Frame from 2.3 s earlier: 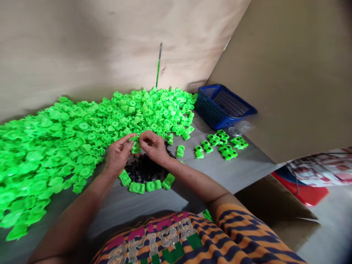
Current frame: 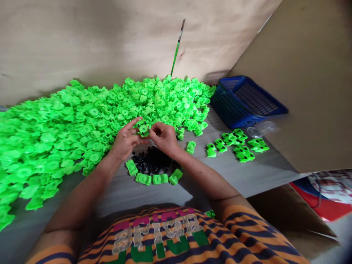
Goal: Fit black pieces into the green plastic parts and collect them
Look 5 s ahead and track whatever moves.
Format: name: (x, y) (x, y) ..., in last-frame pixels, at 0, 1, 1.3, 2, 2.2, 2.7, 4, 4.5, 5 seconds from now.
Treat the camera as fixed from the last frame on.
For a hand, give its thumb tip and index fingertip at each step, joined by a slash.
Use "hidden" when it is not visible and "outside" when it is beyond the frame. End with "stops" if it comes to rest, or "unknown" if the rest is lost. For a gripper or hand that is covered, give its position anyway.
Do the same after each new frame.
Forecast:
green plastic toy car base: (143, 129) (142, 128) (141, 127) (141, 127) (141, 128) (226, 125) (230, 137) stops
green plastic toy car base: hidden hidden hidden hidden hidden hidden (135, 121) (125, 119) (130, 122)
left hand: (145, 138)/(144, 117) (147, 134)/(142, 115) (147, 133)/(141, 115) (145, 131)/(139, 115) (145, 131)/(140, 117) (151, 135)/(146, 124) (138, 124)/(134, 111) (129, 117)/(122, 105) (131, 118)/(126, 108)
right hand: (149, 130)/(152, 135) (146, 131)/(148, 135) (143, 130)/(148, 133) (142, 130)/(146, 132) (141, 131)/(147, 131) (221, 129)/(224, 125) (135, 131)/(143, 128) (154, 142)/(152, 145) (150, 148)/(145, 150)

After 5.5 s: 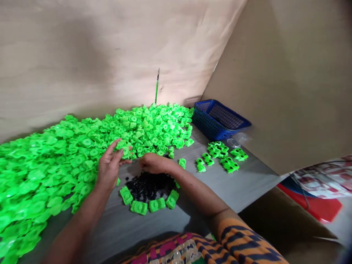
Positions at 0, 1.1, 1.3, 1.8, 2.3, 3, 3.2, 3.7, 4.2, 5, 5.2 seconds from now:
green plastic toy car base: (125, 149) (137, 157) (137, 157) (136, 158) (134, 156) (134, 157) (133, 155) (128, 154) (126, 150) (133, 153) (134, 153)
left hand: (126, 148)/(121, 139) (140, 159)/(137, 148) (138, 156)/(137, 149) (138, 153)/(137, 148) (135, 153)/(134, 147) (134, 153)/(133, 148) (130, 149)/(130, 145) (131, 156)/(129, 144) (126, 152)/(124, 139) (132, 161)/(131, 141) (134, 160)/(132, 141)
right hand: (145, 168)/(144, 172) (136, 150)/(143, 155) (136, 150)/(142, 155) (137, 151)/(140, 155) (137, 152)/(138, 153) (135, 152)/(137, 156) (135, 150)/(135, 152) (142, 171)/(141, 171) (143, 175)/(140, 178) (139, 155)/(138, 156) (140, 156)/(138, 157)

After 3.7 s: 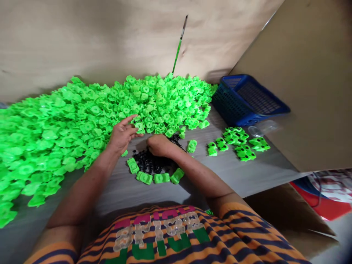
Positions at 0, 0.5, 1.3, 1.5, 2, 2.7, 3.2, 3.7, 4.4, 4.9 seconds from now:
green plastic toy car base: (139, 126) (137, 122) (144, 126) (145, 126) (143, 125) (141, 122) (141, 122) (184, 118) (261, 136) (261, 136)
left hand: (141, 128)/(140, 116) (136, 124)/(135, 111) (142, 134)/(142, 113) (145, 133)/(143, 113) (149, 129)/(143, 112) (145, 127)/(140, 110) (144, 127)/(140, 114) (148, 126)/(139, 111) (171, 171)/(174, 173) (131, 170)/(136, 168)
right hand: (152, 146)/(150, 145) (152, 150)/(148, 152) (150, 129)/(149, 130) (151, 130)/(149, 131) (149, 129)/(149, 130) (145, 127)/(148, 129) (145, 127)/(146, 130) (186, 125)/(191, 124) (178, 159)/(174, 159) (180, 125)/(178, 125)

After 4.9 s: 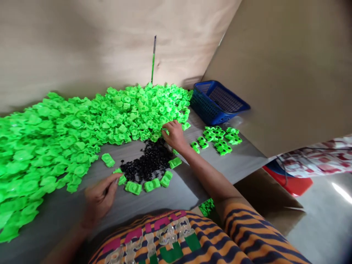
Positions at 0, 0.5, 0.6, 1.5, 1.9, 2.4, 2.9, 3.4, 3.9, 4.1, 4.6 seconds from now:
green plastic toy car base: hidden (153, 119) (146, 116) (114, 124) (122, 129) (131, 132) (133, 136) (131, 136) (130, 136) (123, 133) (122, 132)
left hand: (118, 179)/(123, 176) (114, 156)/(115, 149) (123, 141)/(120, 132) (111, 123)/(111, 114) (122, 129)/(120, 119) (130, 140)/(129, 122) (134, 132)/(132, 126) (132, 131)/(131, 128) (130, 132)/(130, 129) (122, 127)/(120, 124) (123, 132)/(120, 123)
right hand: (162, 129)/(161, 129) (151, 122)/(152, 117) (143, 123)/(145, 115) (144, 146)/(143, 149) (145, 145)/(144, 149) (140, 131)/(140, 134) (139, 132)/(139, 135) (136, 132)/(137, 135) (134, 132)/(135, 135) (136, 140)/(137, 139) (139, 160)/(135, 160)

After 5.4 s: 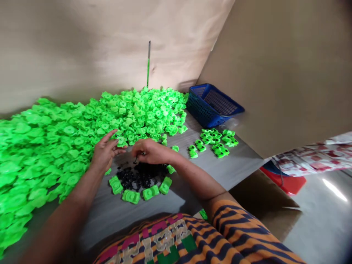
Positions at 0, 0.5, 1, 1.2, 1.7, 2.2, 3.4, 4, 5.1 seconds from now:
green plastic toy car base: (121, 140) (128, 138) (129, 139) (129, 139) (129, 138) (128, 138) (96, 125) (108, 130) (130, 138)
left hand: (121, 139)/(119, 129) (121, 145)/(122, 128) (127, 148)/(126, 128) (127, 147)/(126, 129) (131, 143)/(124, 127) (131, 142)/(125, 126) (97, 127)/(85, 113) (113, 134)/(104, 120) (130, 146)/(126, 131)
right hand: (140, 156)/(136, 160) (133, 143)/(132, 143) (134, 143)/(131, 145) (134, 143)/(131, 145) (132, 143)/(132, 143) (131, 142)/(133, 144) (110, 153)/(110, 156) (128, 154)/(126, 157) (137, 143)/(133, 137)

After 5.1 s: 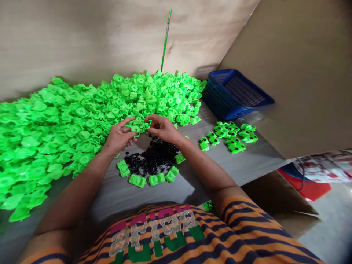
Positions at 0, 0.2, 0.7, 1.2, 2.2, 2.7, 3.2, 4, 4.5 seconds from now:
green plastic toy car base: (139, 125) (139, 131) (142, 138) (254, 127) (269, 140) stops
green plastic toy car base: hidden hidden hidden hidden hidden (186, 116) (163, 115) (131, 126) (135, 128)
left hand: (139, 132)/(136, 117) (143, 137)/(140, 120) (146, 146)/(147, 126) (147, 135)/(139, 120) (148, 142)/(147, 135) (151, 141)/(148, 136) (146, 130)/(142, 122) (134, 123)/(130, 114) (140, 129)/(137, 119)
right hand: (146, 130)/(142, 124) (148, 134)/(138, 125) (152, 139)/(142, 137) (237, 130)/(228, 120) (193, 122)/(192, 116) (191, 119)/(188, 117) (160, 106)/(169, 112) (131, 119)/(142, 127) (132, 117)/(143, 128)

